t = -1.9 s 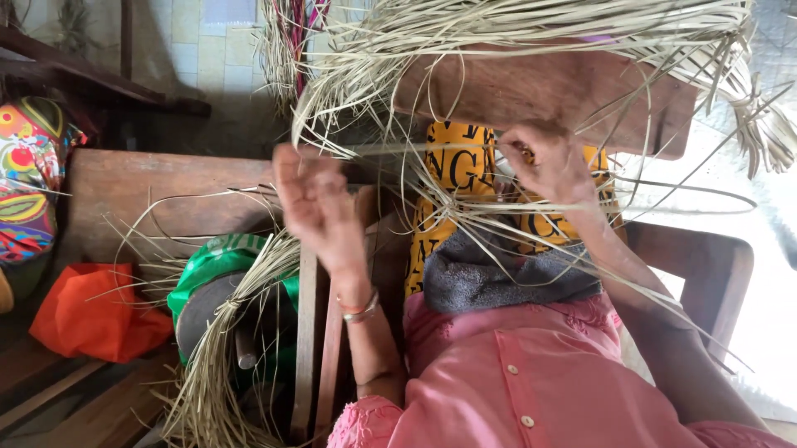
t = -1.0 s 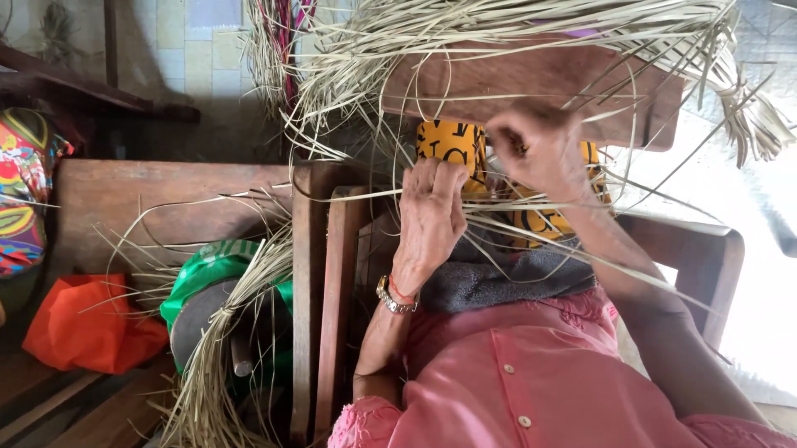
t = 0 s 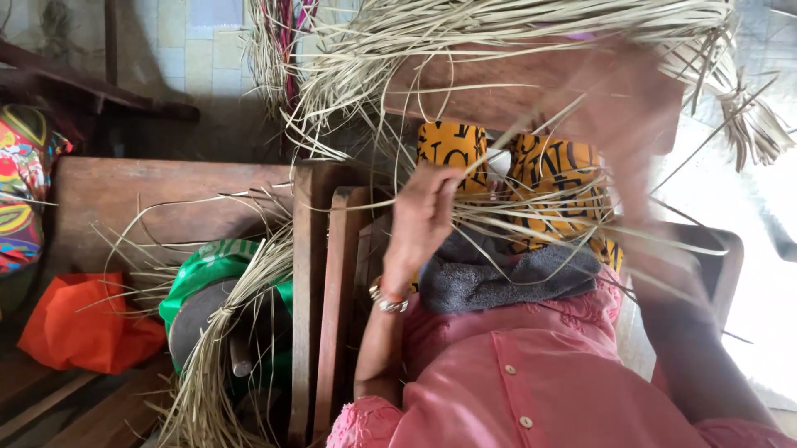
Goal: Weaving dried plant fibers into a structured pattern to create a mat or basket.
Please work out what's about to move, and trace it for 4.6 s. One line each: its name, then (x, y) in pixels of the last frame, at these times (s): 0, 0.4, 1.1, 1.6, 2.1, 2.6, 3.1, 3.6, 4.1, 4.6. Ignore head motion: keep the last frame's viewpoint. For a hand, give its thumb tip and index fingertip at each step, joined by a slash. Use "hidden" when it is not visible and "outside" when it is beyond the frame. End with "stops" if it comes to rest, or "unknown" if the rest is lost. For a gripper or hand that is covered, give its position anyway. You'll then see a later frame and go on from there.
partly woven piece of dried fiber strips: (461, 212) (461, 212) (470, 189) (461, 211) (444, 207) stops
single dried fiber strip: (511, 137) (475, 166) hidden hidden hidden hidden hidden hidden hidden hidden
left hand: (453, 185)/(461, 172) (454, 156)/(457, 152) (456, 182)/(450, 183) (445, 212)/(443, 210) (443, 210)/(443, 208) (442, 207)/(449, 204) (447, 208)/(453, 205) (459, 210)/(454, 207) (454, 213)/(454, 210) (452, 213)/(450, 205)
right hand: (588, 95)/(591, 82) (485, 165)/(490, 170) (510, 181)/(512, 182) (482, 188)/(485, 192) (465, 198)/(460, 198) (454, 214)/(458, 215) (466, 209)/(470, 212) (462, 202)/(464, 203) (473, 210)/(477, 209) (613, 154)/(598, 156)

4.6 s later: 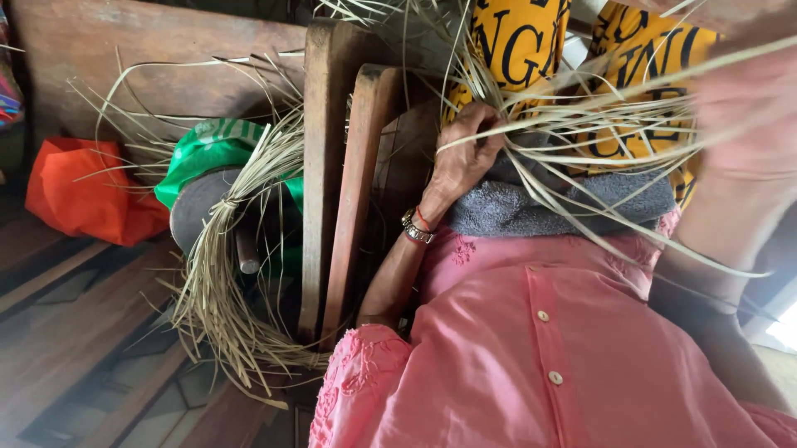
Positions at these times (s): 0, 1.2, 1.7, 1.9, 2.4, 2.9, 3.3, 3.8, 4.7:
partly woven piece of dried fiber strips: (508, 122) (507, 120) (506, 96) (509, 91) (509, 87) (508, 92) (511, 90) (508, 91) (500, 93)
left hand: (498, 129)/(498, 119) (504, 131)/(501, 121) (494, 98)/(498, 88) (456, 76)/(453, 59) (470, 81)/(415, 46) (493, 89)/(499, 62) (500, 101)/(503, 91) (497, 97)/(478, 99) (489, 106)/(489, 95)
right hand: (776, 63)/(751, 65) (570, 161)/(537, 111) (533, 128)/(521, 102) (531, 125)/(513, 101) (530, 119)/(523, 98) (532, 126)/(521, 100) (533, 126)/(520, 97) (528, 117)/(515, 100) (508, 102)/(500, 84)

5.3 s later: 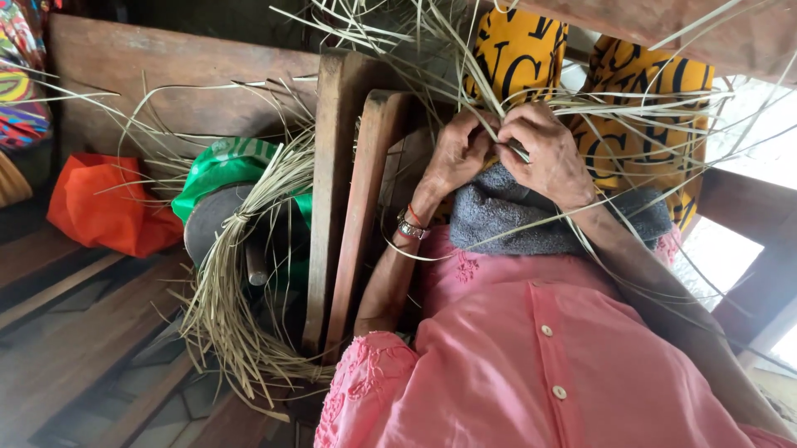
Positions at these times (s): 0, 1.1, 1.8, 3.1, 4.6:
left hand: (489, 131)/(500, 129) (501, 127)/(505, 129) (504, 140)/(504, 135) (502, 133)/(502, 138) (510, 135)/(509, 127)
right hand: (499, 144)/(502, 142) (518, 135)/(519, 139) (519, 122)/(525, 120) (513, 147)/(516, 145) (510, 125)/(508, 113)

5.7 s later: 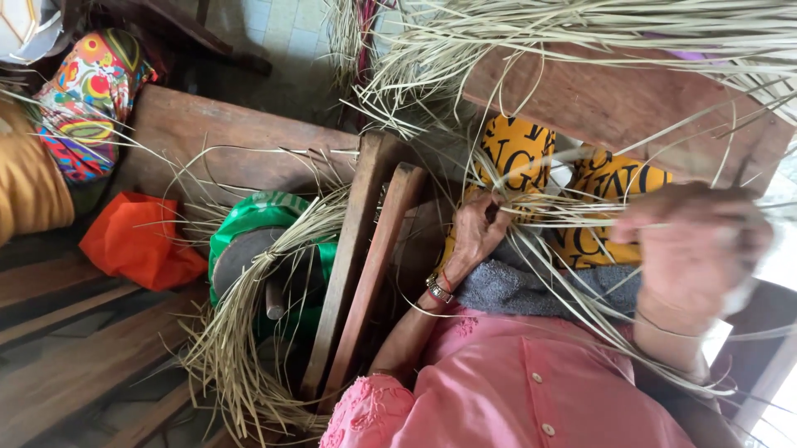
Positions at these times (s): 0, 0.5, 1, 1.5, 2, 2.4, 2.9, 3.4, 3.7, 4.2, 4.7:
left hand: (503, 212)/(502, 207) (502, 211)/(505, 201) (494, 203)/(502, 197) (491, 197)/(465, 168) (500, 210)/(498, 210) (501, 202)/(505, 200) (503, 204)/(511, 205) (504, 205)/(509, 204) (505, 204)/(509, 206) (511, 210)/(510, 208) (509, 209)/(503, 208)
right hand: (713, 229)/(689, 220) (541, 211)/(549, 175) (496, 215)/(496, 188) (501, 215)/(496, 195) (518, 208)/(509, 196) (510, 198)/(504, 190) (511, 216)/(510, 219) (515, 226)/(521, 228) (521, 220)/(516, 218) (524, 200)/(517, 199) (527, 203)/(521, 179)

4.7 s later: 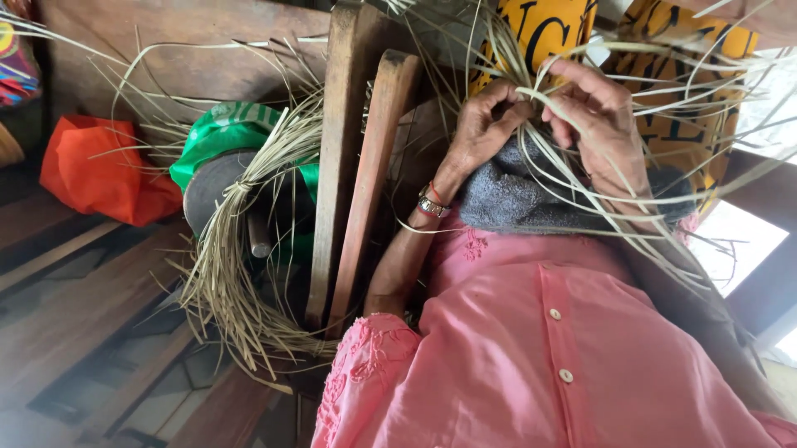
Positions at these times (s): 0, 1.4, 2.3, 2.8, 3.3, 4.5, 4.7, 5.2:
partly woven piece of dried fiber strips: (536, 106) (543, 110) (551, 128) (573, 121) stops
single dried fiber strip: hidden hidden hidden hidden hidden (643, 26) (605, 85) (609, 86)
left hand: (528, 112)/(521, 112) (526, 113)/(522, 111) outside (532, 31)/outside (577, 41)/(586, 14) (441, 32)/(441, 17) (506, 75)/(513, 60) (557, 134)/(560, 150)
right hand: (553, 104)/(547, 69) (757, 209)/(743, 205) (525, 141)/(524, 147) outside outside outside (703, 18)/(688, 31) (611, 83)/(595, 83)

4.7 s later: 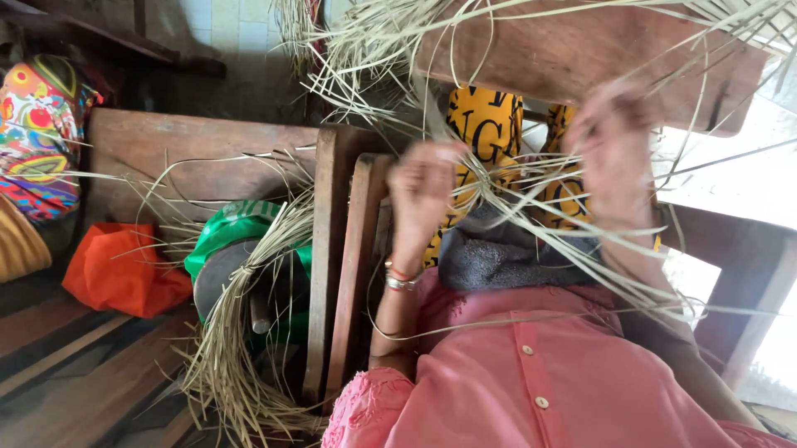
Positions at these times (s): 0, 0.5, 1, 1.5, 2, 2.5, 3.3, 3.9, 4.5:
single dried fiber strip: (523, 159) (527, 160) (544, 145) (528, 155) (541, 133) (509, 111) (480, 158) hidden hidden
left hand: (451, 158)/(452, 148) (496, 196)/(500, 208) (427, 231)/(440, 240) (408, 209)/(408, 209) (356, 252)/(355, 257) (271, 231)/(282, 251) (479, 157)/(484, 166) (482, 182)/(468, 181) (485, 177)/(483, 175)
right hand: (577, 113)/(573, 121) (529, 157)/(519, 158) (668, 74)/(658, 75) (710, 81)/(751, 63) outside/(778, 11) outside (490, 160)/(483, 152) (504, 163)/(505, 165) (515, 158)/(517, 160)

